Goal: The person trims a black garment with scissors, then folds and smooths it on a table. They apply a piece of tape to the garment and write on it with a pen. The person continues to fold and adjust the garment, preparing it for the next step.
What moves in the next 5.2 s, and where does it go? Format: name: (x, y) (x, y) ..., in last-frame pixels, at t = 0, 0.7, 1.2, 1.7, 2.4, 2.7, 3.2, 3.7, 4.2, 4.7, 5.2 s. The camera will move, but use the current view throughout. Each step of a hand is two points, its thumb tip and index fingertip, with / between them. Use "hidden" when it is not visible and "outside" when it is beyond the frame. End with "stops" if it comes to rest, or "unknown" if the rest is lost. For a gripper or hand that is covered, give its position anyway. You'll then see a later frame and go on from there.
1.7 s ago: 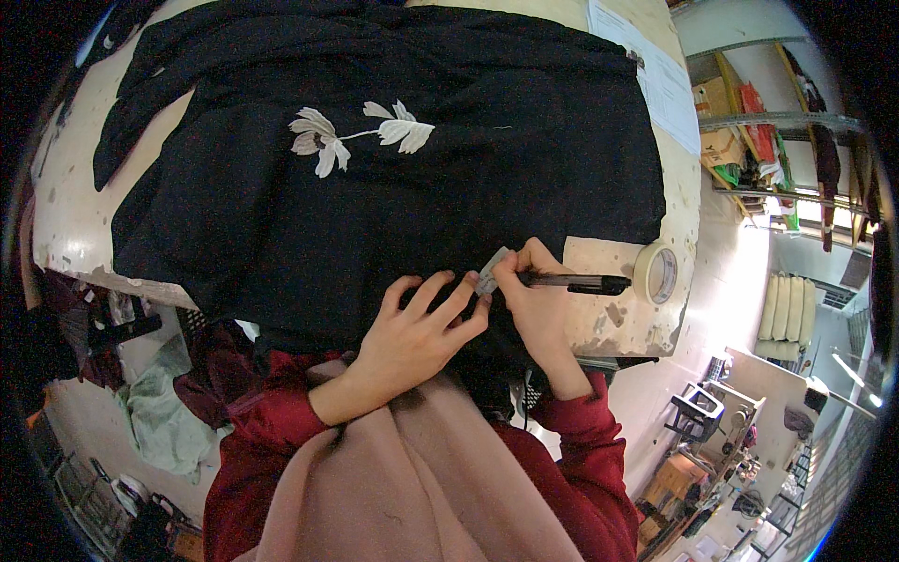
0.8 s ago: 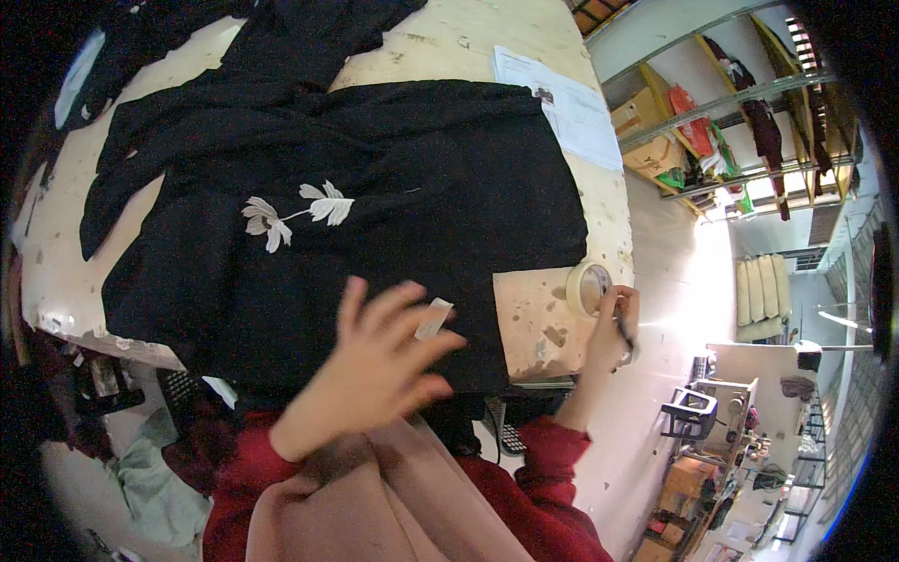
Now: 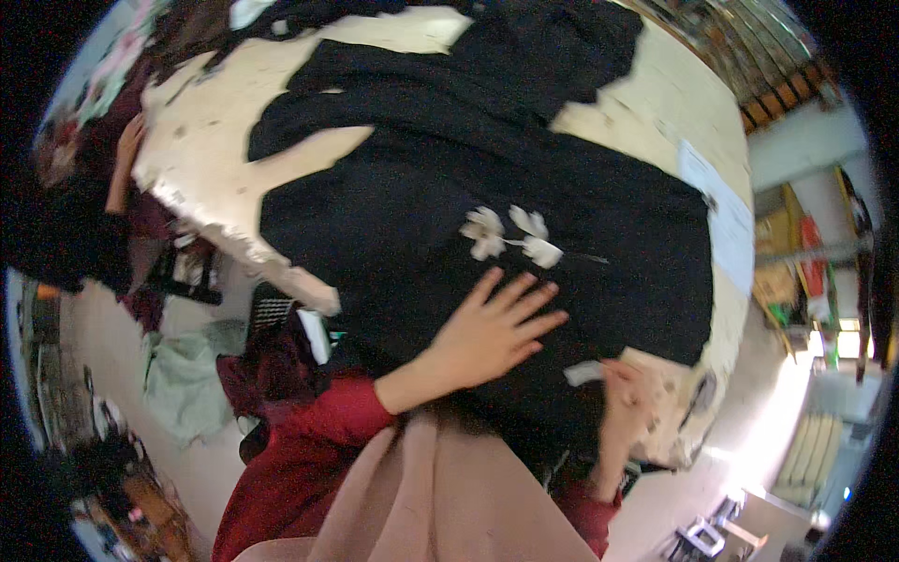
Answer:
black garment with white flower: (492, 253) (495, 244) (517, 230) (548, 246) (541, 245) (541, 250) (538, 250) (542, 252) (524, 252) (513, 235) (561, 314)
small piece of masking tape: (584, 372) (641, 180) (554, 271) (461, 321) (459, 333) (464, 324) (449, 318) (451, 326) (429, 308) hidden hidden
left hand: (535, 346)/(560, 313) (334, 256)/(351, 219) (414, 275)/(415, 232) (439, 317)/(417, 257) (425, 320)/(435, 314) (451, 318)/(449, 321) (446, 317)/(439, 316) (449, 324)/(444, 315) (409, 295)/(407, 287) (448, 233)/(446, 161) (391, 225)/(413, 200)
right hand: (610, 372)/(615, 364) (622, 272)/(667, 183) (587, 258)/(587, 229) (470, 319)/(481, 304) (470, 324)/(494, 293) (476, 321)/(491, 310) (463, 327)/(471, 312) (465, 328)/(470, 322) (565, 311)/(565, 294) (485, 265)/(578, 209) (653, 409)/(654, 380)

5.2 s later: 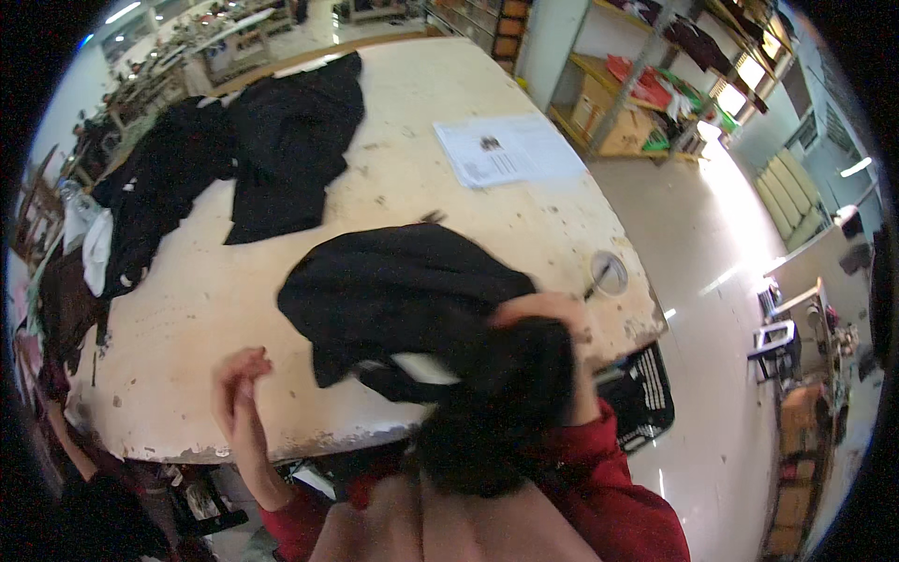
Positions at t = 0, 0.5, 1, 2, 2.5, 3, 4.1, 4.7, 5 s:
black garment with white flower: (442, 330) (655, 417) hidden hidden hidden hidden hidden hidden hidden
black garment with white flower: (288, 140) (288, 140) (288, 140) (293, 146) (270, 125) (245, 273) (312, 191) (311, 258) (315, 264)
black pen: (597, 281) (597, 281) (592, 251) (551, 164) (559, 168) stops
roll of masking tape: (607, 274) (607, 274) (600, 272) (551, 165) stops
small thread scissors: (433, 218) (442, 222) (504, 169) (527, 174) stops
left hand: (258, 375)/(259, 351) (406, 240)/(411, 220) (504, 191)/(500, 183) (278, 164)/(254, 170) (246, 127)/(258, 122) (101, 337)/(97, 315) (119, 201)/(115, 154) (219, 367)/(206, 338) (265, 369)/(241, 347)
right hand: (513, 341)/(494, 323) (677, 397)/(700, 375) (579, 291)/(584, 271) (559, 172)/(565, 162) (306, 186)/(312, 163) (370, 241)/(360, 229) (441, 19)/outside (484, 346)/(464, 332) (452, 299)/(455, 269)

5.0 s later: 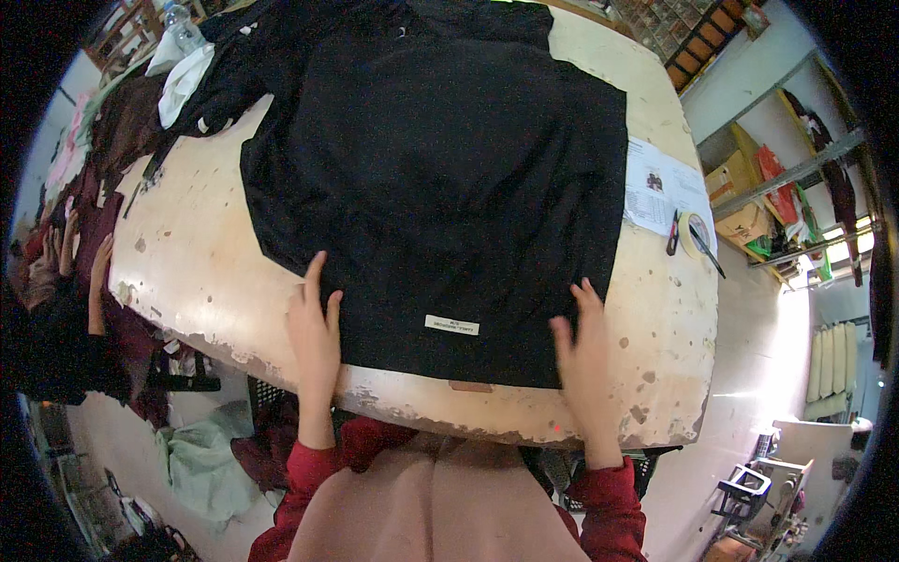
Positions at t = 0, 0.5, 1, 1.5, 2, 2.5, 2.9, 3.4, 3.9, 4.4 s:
black garment with white flower: (442, 211) (430, 274) (445, 305) (443, 296) (443, 290) (418, 258) (404, 262) (423, 263) (440, 259) (463, 254)
left hand: (329, 292)/(314, 257) (314, 364)/(306, 340) (366, 344)/(344, 301) (290, 359)/(293, 334) (293, 436)/(306, 426) (313, 302)/(298, 321) (265, 288)/(303, 320) (304, 297)/(303, 291) (299, 295)/(298, 295) (294, 296)/(292, 299)
right hand: (561, 325)/(578, 296) (545, 386)/(579, 342) (545, 365)/(580, 328) (614, 382)/(613, 358) (610, 467)/(596, 464) (606, 318)/(609, 322) (614, 318)/(615, 319) (617, 319)/(616, 337) stops

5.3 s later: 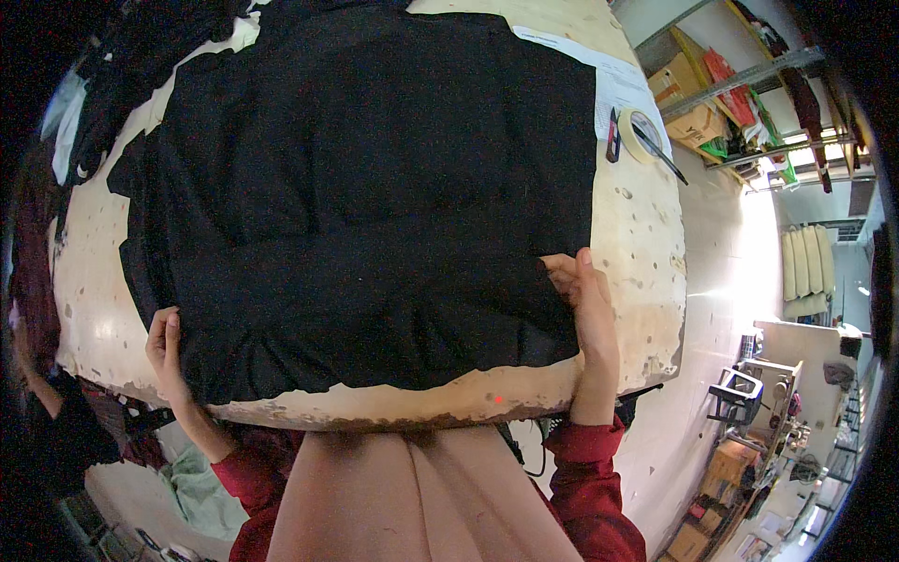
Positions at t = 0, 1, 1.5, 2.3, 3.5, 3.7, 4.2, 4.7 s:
black garment with white flower: (372, 211) (305, 247) (216, 284) (215, 269) (356, 320) (363, 319) (347, 328) (343, 337)
left hand: (172, 312)/(181, 316) (108, 361)/(115, 339) (275, 414)/(258, 382) (284, 498)/(299, 487) (137, 254)/(142, 242) (135, 252)/(140, 242) (129, 256)/(136, 242) (127, 256)/(133, 242)
right hand: (584, 245)/(536, 267) (394, 483)/(359, 473) (285, 406)/(285, 391) (187, 286)/(165, 295) (621, 405)/(619, 397) (599, 262)/(597, 253) (550, 334)/(558, 321) (537, 342)/(544, 319)

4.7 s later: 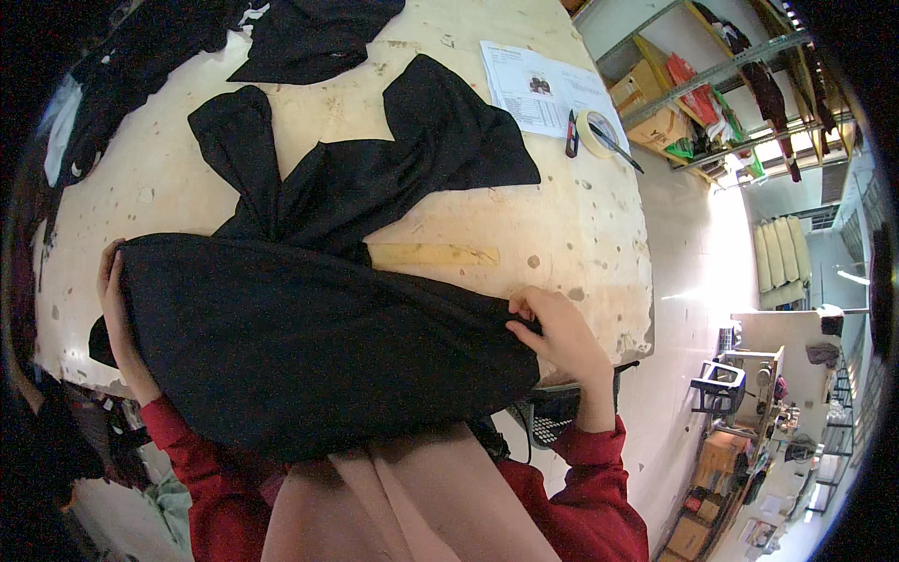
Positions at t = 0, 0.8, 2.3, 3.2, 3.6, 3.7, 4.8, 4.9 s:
black garment with white flower: (330, 323) (346, 306) (306, 352) (323, 341) (368, 331) (366, 329) (274, 172) (300, 207)
left hand: (120, 251)/(125, 239) (121, 253)/(128, 246) (96, 337)/(100, 333) (93, 317)/(96, 307) (110, 283)/(114, 278) (110, 285)/(115, 279) (79, 313)/(74, 306) (131, 347)/(127, 346)
right hand: (514, 322)/(518, 300) (569, 270)/(565, 256) (668, 280)/(671, 269) (640, 259)/(650, 242) (662, 284)/(684, 263) (662, 282)/(681, 262) (675, 258)/(675, 241) (630, 293)/(627, 277)

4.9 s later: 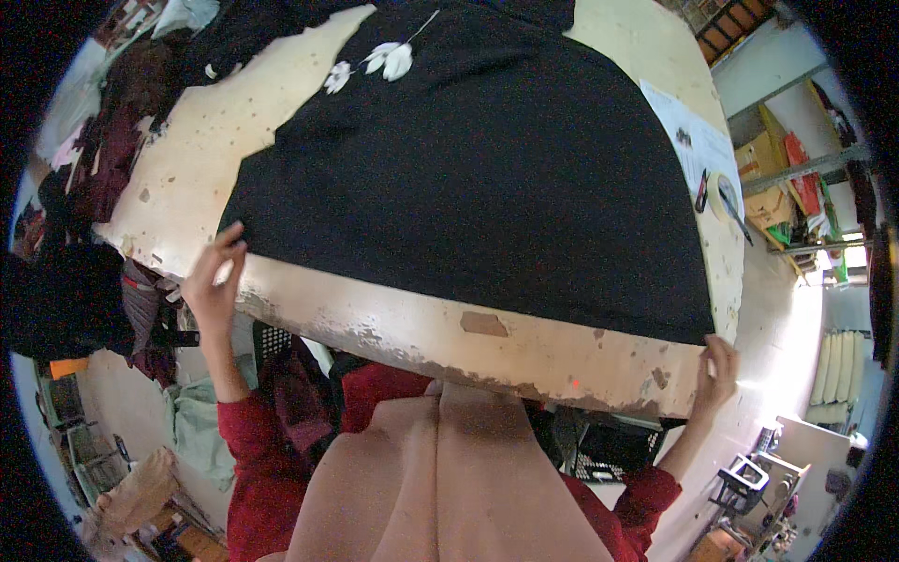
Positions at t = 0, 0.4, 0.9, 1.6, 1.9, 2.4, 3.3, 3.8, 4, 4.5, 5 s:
black garment with white flower: (471, 176) (464, 238) (455, 254) (438, 240) (443, 246) (474, 237) (551, 227) (502, 260) (510, 283) (541, 303) (532, 306)
left hand: (234, 248)/(231, 245) (253, 312)/(252, 309) (255, 321)/(255, 318) (268, 283)/(265, 282) (269, 277)/(263, 275) (266, 282)/(264, 290) (454, 59)/(475, 42) (374, 134)/(385, 103) (626, 295)/(641, 262) (574, 289)/(591, 264) (519, 266)/(538, 249)
right hand: (712, 352)/(715, 335) (677, 383)/(679, 369) (678, 390)/(681, 376) (677, 378)/(677, 371) (678, 364)/(679, 366) (668, 375)/(674, 372) (696, 406)/(709, 407) (654, 325)/(663, 302) (662, 341)/(675, 310) (691, 360)/(701, 340) (669, 365)/(689, 357)

